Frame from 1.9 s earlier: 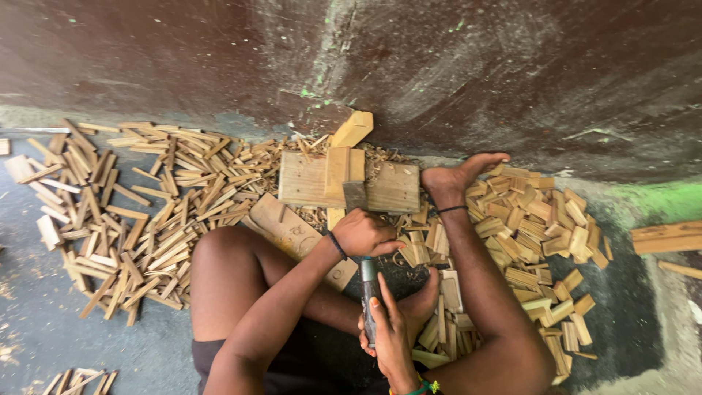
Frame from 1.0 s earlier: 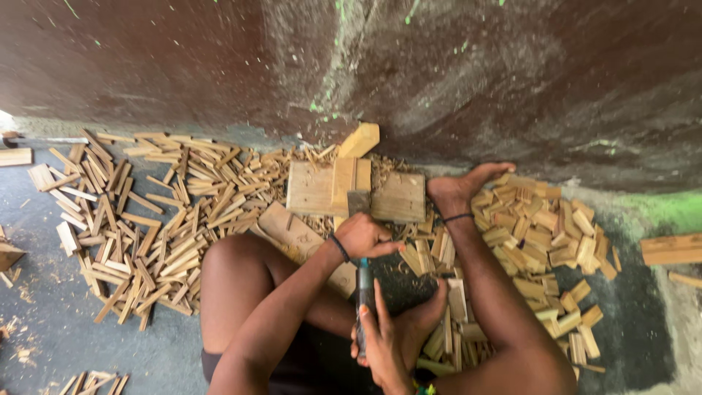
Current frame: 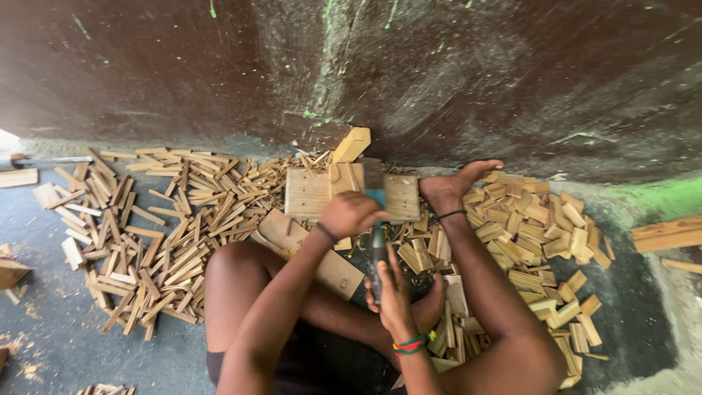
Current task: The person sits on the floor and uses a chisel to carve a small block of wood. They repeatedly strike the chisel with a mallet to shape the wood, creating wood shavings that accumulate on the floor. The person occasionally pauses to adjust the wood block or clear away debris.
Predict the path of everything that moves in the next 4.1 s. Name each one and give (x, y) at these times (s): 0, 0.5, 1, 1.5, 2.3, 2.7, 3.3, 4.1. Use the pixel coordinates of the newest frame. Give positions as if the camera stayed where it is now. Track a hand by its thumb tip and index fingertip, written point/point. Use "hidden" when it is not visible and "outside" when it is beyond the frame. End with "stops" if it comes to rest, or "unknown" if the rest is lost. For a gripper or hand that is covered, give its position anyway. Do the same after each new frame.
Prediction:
wide chisel with teal blade: (377, 225) (399, 257) (410, 257) (397, 262) (402, 264) (379, 269) (371, 264) (364, 257)
left hand: (383, 215)/(373, 211) (359, 199)/(341, 171) (350, 197)/(338, 175) (348, 198)/(343, 181) (350, 206)/(336, 175) (405, 258)/(403, 235) (401, 249)/(385, 247) (394, 247)/(375, 241)
right hand: (381, 263)/(387, 243) (401, 295)/(410, 276) (409, 295)/(419, 277) (398, 303)/(409, 283) (407, 309)/(416, 288) (392, 313)/(396, 288) (382, 309)/(386, 282) (363, 306)/(377, 278)

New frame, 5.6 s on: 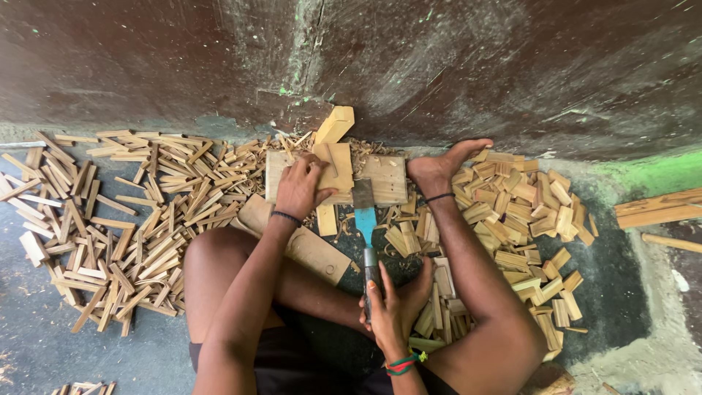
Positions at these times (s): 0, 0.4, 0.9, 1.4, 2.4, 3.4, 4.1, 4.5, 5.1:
wide chisel with teal blade: (369, 244) (369, 245) (369, 247) (369, 246) (370, 248) (362, 252) (355, 252) (354, 249) (347, 220)
left hand: (336, 191)/(325, 161) (336, 194)/(328, 168) (333, 180)/(323, 160) (332, 179)/(329, 165) (333, 181)/(332, 158) (390, 247)/(372, 240) (387, 237)/(373, 236) (384, 238)/(369, 237) (373, 208)/(366, 208)
right hand: (367, 287)/(378, 265) (369, 286)/(381, 264) (370, 287)/(381, 265) (368, 290)/(381, 266) (372, 288)/(382, 266) (376, 292)/(378, 268) (356, 299)/(370, 271) (351, 297)/(368, 269) (344, 258)/(358, 238)

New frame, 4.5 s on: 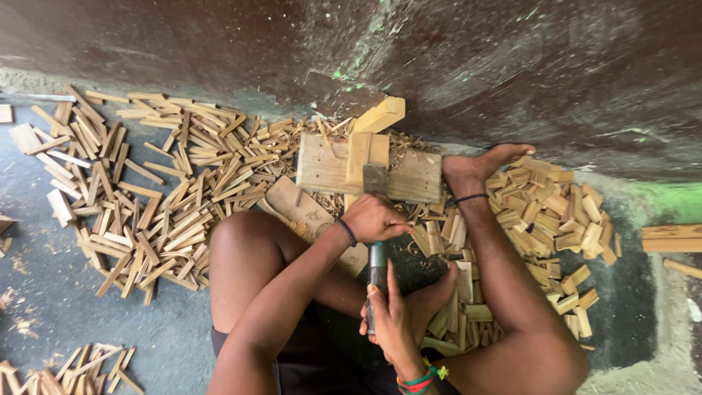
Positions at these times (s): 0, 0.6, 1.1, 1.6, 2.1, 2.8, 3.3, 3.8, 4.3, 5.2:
wide chisel with teal blade: (377, 241) (373, 210) (408, 226) (390, 243) (385, 236) (377, 233) (375, 209) (397, 229) (382, 241) (374, 224)
left hand: (410, 234)/(394, 231) (401, 201)/(393, 200) (444, 222)/(427, 216) (424, 236)/(417, 231) (424, 228)/(400, 223) (414, 228)/(387, 219) (414, 205)/(392, 197) (442, 228)/(428, 219) (421, 233)/(395, 231) (415, 212)/(389, 211)
right hand: (371, 289)/(389, 263) (366, 249)/(380, 230) (409, 269)/(415, 247) (397, 287)/(401, 259) (389, 283)/(397, 254) (371, 277)/(384, 254) (369, 251)/(383, 227) (401, 273)/(407, 248) (385, 284)/(394, 259) (370, 265)/(379, 240)

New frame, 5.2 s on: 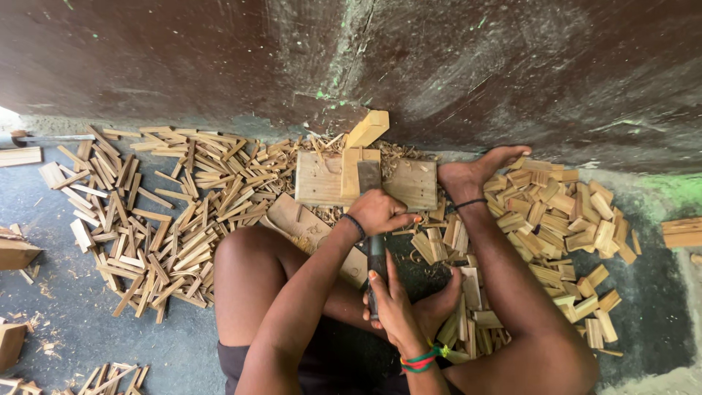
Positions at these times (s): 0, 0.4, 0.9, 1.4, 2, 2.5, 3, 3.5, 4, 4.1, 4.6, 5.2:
wide chisel with teal blade: (375, 235) (372, 217) (411, 214) (422, 235) (423, 239) (396, 259) (392, 253) (384, 250) (388, 252) (395, 250) (387, 251) (368, 216)
left hand: (415, 220)/(389, 221) (416, 203)/(395, 202) (388, 201)/(381, 193) (363, 196)/(358, 164) (360, 186)/(346, 163) (429, 253)/(422, 235) (423, 242)/(407, 238) (417, 235)/(390, 234) (417, 236)/(394, 236) (422, 232)/(401, 236) (416, 234)/(392, 234) (398, 200)/(387, 194)
right hand: (372, 275)/(382, 250) (368, 252)/(381, 231) (404, 252)/(414, 234) (414, 276)/(424, 261) (414, 282)/(425, 265) (401, 308)/(413, 276) (405, 296)/(407, 268) (388, 298)/(399, 266) (392, 300)/(404, 268) (405, 295)/(413, 264) (387, 300)/(401, 267) (367, 253)/(381, 228)

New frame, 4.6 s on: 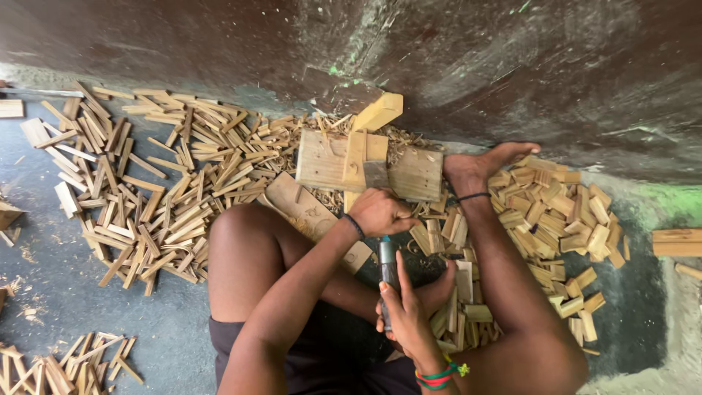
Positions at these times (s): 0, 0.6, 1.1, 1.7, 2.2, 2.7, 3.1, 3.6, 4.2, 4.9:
wide chisel with teal blade: (385, 238) (368, 201) (429, 229) (389, 239) (391, 243) (391, 241) (389, 239) (382, 234) (378, 202) (384, 231)
left hand: (416, 224)/(392, 222) (401, 188)/(389, 181) (469, 226)/(456, 217) (419, 229)/(412, 225) (424, 233)/(412, 229) (424, 232)/(410, 229) (422, 226)/(403, 225) (418, 222)/(396, 218) (417, 193)/(406, 186) (418, 222)/(405, 216)
right hand: (381, 287)/(397, 255) (364, 239)/(380, 214) (431, 275)/(440, 247) (397, 286)/(402, 256) (397, 289)/(403, 259) (398, 288)/(403, 258) (395, 287)/(401, 256) (378, 285)/(396, 252) (373, 240)/(389, 217) (388, 277)/(395, 249)

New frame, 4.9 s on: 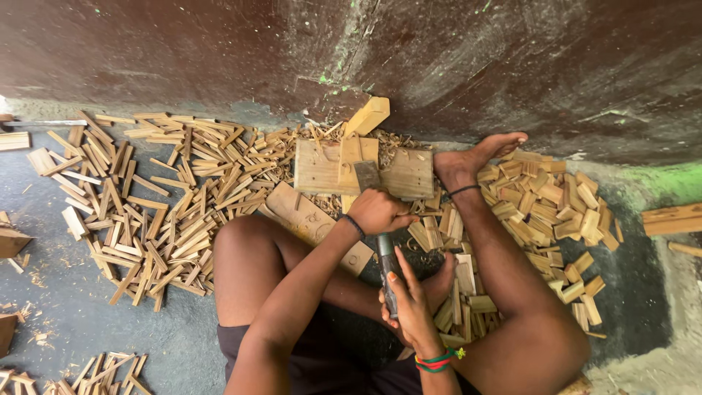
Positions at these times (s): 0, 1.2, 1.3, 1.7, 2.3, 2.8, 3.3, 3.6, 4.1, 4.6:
wide chisel with teal blade: (382, 233) (418, 208) (416, 207) (405, 196) (421, 198) (411, 193) (408, 182) (404, 183) (408, 200) (413, 201)
small thin wooden stick: (360, 149) hidden hidden (97, 222) (186, 144) (112, 183) outside hidden hidden hidden
left hand: (414, 221)/(400, 217) (288, 134)/(276, 135) (244, 132)/(233, 138) (99, 212)/(100, 210) (188, 155)/(175, 143) (123, 198)/(109, 199) (17, 382)/(4, 388) (32, 394)/outside (174, 324)/(149, 313) (129, 289)/(116, 282)
right hand: (389, 277)/(393, 249) (417, 245)/(423, 228) (414, 243)/(421, 227) (422, 232)/(410, 215) (422, 229)/(424, 216) (410, 224)/(414, 209) (407, 207)/(411, 196) (401, 210)/(408, 198) (407, 232)/(407, 229) (406, 232)/(403, 234)

